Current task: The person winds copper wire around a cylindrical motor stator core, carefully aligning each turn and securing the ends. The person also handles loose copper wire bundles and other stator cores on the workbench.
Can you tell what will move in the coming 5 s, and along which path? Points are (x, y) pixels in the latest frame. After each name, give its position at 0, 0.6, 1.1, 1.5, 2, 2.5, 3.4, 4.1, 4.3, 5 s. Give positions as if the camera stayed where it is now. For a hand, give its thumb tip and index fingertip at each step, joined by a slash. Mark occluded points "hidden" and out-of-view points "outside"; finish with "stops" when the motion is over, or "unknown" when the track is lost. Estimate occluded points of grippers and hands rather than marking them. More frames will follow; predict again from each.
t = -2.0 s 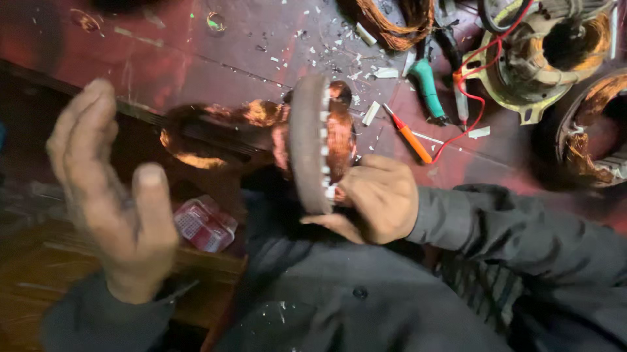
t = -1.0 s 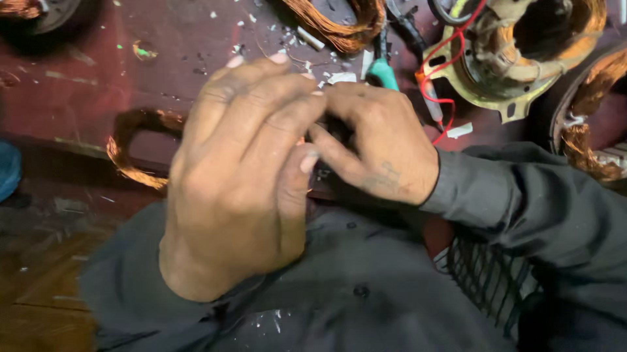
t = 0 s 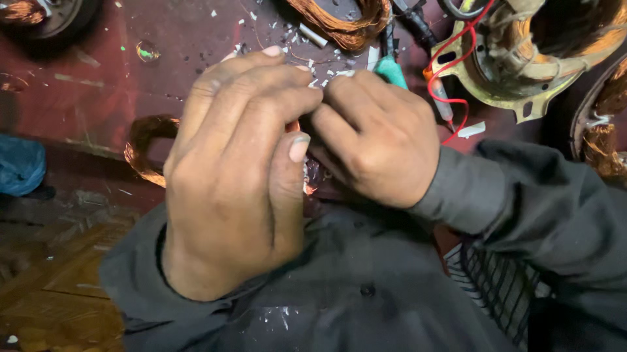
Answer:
stator core with reddish copper windings: (302, 145) (302, 151) (302, 155) (303, 155) (300, 150) (304, 164) hidden hidden hidden hidden
loose copper wire coil: (159, 150) (152, 160) (147, 161) (155, 173) (148, 159) (162, 145) (164, 131) (171, 133) (174, 131) (170, 136)
left hand: (301, 125)/(301, 91) (293, 120)/(300, 96) (295, 129)/(301, 101) (297, 125)/(304, 92) (288, 132)/(298, 97) (296, 166)/(307, 116) (318, 167)/(335, 115) (321, 171)/(336, 123) (325, 171)/(339, 125) (322, 171)/(345, 127)
right hand: (309, 141)/(317, 111) (294, 155)/(295, 128) (304, 141)/(313, 107) (290, 149)/(294, 117) (312, 141)/(321, 107) (333, 164)/(322, 144) (327, 177)/(331, 148) (326, 180)/(318, 138) (322, 180)/(319, 137) (314, 173)/(308, 141)

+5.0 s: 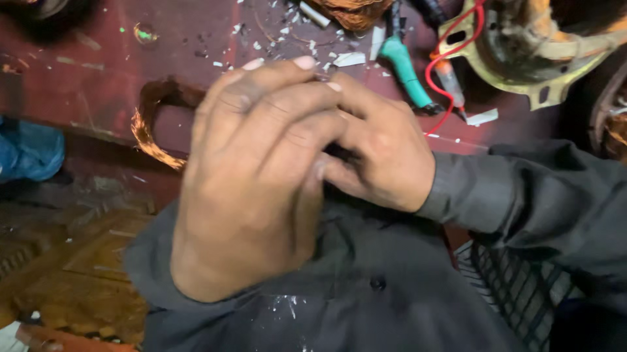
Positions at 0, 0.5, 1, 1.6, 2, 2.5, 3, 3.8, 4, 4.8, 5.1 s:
stator core with reddish copper windings: hidden hidden hidden (303, 157) (292, 164) (280, 156) (269, 161) (242, 163) (241, 162) (257, 159) (266, 165)
loose copper wire coil: (172, 124) (179, 127) (175, 129) (169, 159) (167, 165) (166, 153) (315, 129) (306, 124) (300, 135) (300, 140) (302, 140)
left hand: (319, 160)/(341, 115) (323, 160)/(343, 120) (319, 164)/(335, 120) (293, 152)/(313, 113) (288, 152)/(301, 103) (266, 141)/(275, 75) (280, 148)/(272, 90) (237, 147)/(192, 62) (240, 148)/(197, 60) (283, 161)/(250, 94) (287, 171)/(266, 114)
right hand: (317, 165)/(310, 131) (319, 160)/(309, 125) (311, 156)/(299, 121) (328, 147)/(337, 134) (319, 131)/(329, 97) (323, 129)/(312, 94) (345, 137)/(335, 110) (383, 123)/(362, 100) (355, 148)/(317, 142) (351, 158)/(321, 131) (343, 162)/(315, 132)

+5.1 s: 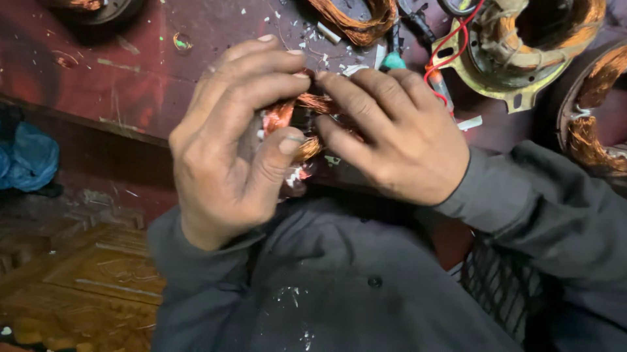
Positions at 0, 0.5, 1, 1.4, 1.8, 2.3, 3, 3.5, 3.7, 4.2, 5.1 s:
stator core with reddish copper windings: (291, 127) (299, 128) (303, 140) (306, 141) (298, 142) (272, 141) (238, 119) (209, 104) outside outside (194, 8)
loose copper wire coil: (312, 122) (255, 126) (251, 130) (256, 142) (249, 137) (322, 140) (335, 114) (416, 80) (500, 53) (455, 86) (432, 42)
left hand: (310, 129)/(291, 85) (251, 168)/(230, 103) (250, 155)/(259, 144) (235, 158)/(248, 145) (309, 263)/(246, 204) (287, 183)/(216, 136) (237, 145)/(174, 92) (178, 117)/(126, 58) (113, 33)/outside outside (146, 8)/outside
right hand: (346, 143)/(323, 114) (348, 146)/(319, 114) (352, 148)/(329, 124) (356, 147)/(344, 132) (354, 157)/(352, 138) (368, 145)/(347, 121) (415, 103)/(407, 96) (454, 92)/(465, 57) (455, 87)/(518, 54) (470, 71)/(495, 56) (467, 59)/(479, 27)

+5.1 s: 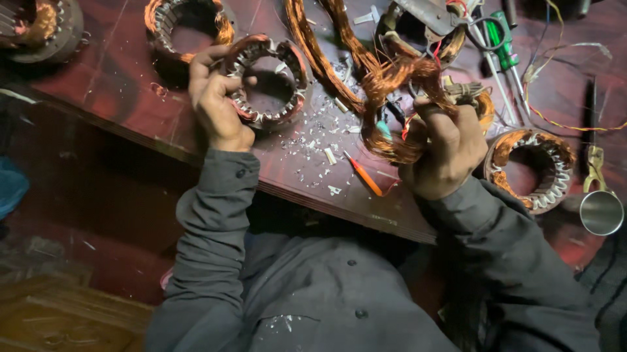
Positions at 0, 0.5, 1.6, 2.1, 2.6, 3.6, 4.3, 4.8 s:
stator core with reddish copper windings: (266, 83) (291, 105) (298, 96) stops
loose copper wire coil: (407, 108) (406, 89) (323, 167) (334, 162) (339, 152) (371, 155) (385, 156) (390, 165)
left hand: (231, 79)/(224, 45) (264, 86)/(271, 57) (257, 170)/(271, 148) (244, 173)/(256, 135) (248, 181)/(249, 135) (301, 202)/(292, 162) (322, 215)/(309, 182) (333, 221)/(329, 191)
right hand: (421, 120)/(426, 99) (422, 113)/(426, 94) (375, 161)/(369, 165) (379, 140)/(413, 94) (408, 113)/(417, 80) (419, 101)/(430, 76) (421, 99)/(436, 75) (438, 97)/(446, 77)

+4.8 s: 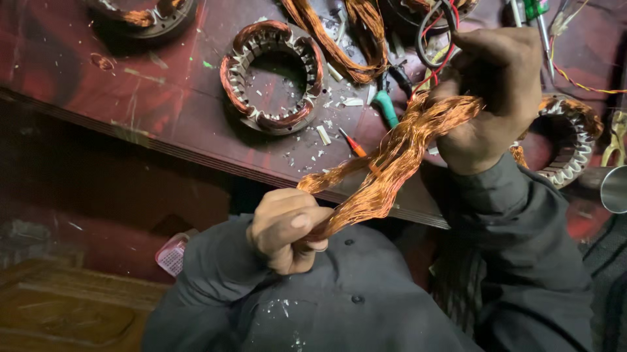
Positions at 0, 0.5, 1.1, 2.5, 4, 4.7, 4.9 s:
loose copper wire coil: (390, 164) (391, 151) (395, 153) (416, 145) (451, 112) (442, 153) (438, 140)
left hand: (322, 229)/(311, 210) (288, 210)/(270, 156) (300, 220)/(277, 176) (337, 184)/(304, 120) (412, 64)/outside (422, 48)/outside (415, 78)/outside
right hand: (453, 71)/(466, 45) (464, 59)/(486, 41) (461, 54)/(476, 39) (500, 91)/(522, 21) (477, 92)/(496, 24) (430, 99)/(429, 75) (429, 110)/(430, 92)

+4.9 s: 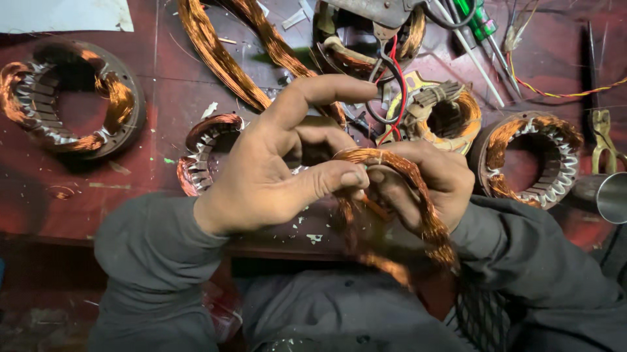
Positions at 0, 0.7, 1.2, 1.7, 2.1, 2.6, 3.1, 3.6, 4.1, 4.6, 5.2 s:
loose copper wire coil: (392, 215) (342, 231) (323, 235) (320, 225) (328, 221) (336, 216) (343, 215) (348, 212) (349, 214) (336, 214) (354, 206)
left hand: (349, 174)/(359, 96) (355, 167)/(364, 113) (349, 161)/(357, 116) (352, 156)/(350, 111) (349, 150)/(339, 108) (363, 165)/(358, 126) (359, 170)/(366, 126) (362, 175)/(366, 141) (339, 161)/(342, 139) (336, 153)/(338, 133) (336, 154)/(333, 126)
right hand: (383, 172)/(379, 155) (383, 183)/(388, 160) (380, 176)/(385, 157) (383, 166)/(392, 154) (383, 178)/(386, 164) (368, 192)/(380, 167) (376, 175)/(375, 166) (382, 165)/(379, 163) (383, 176)/(380, 176) (384, 204)/(380, 193) (401, 179)/(392, 165)

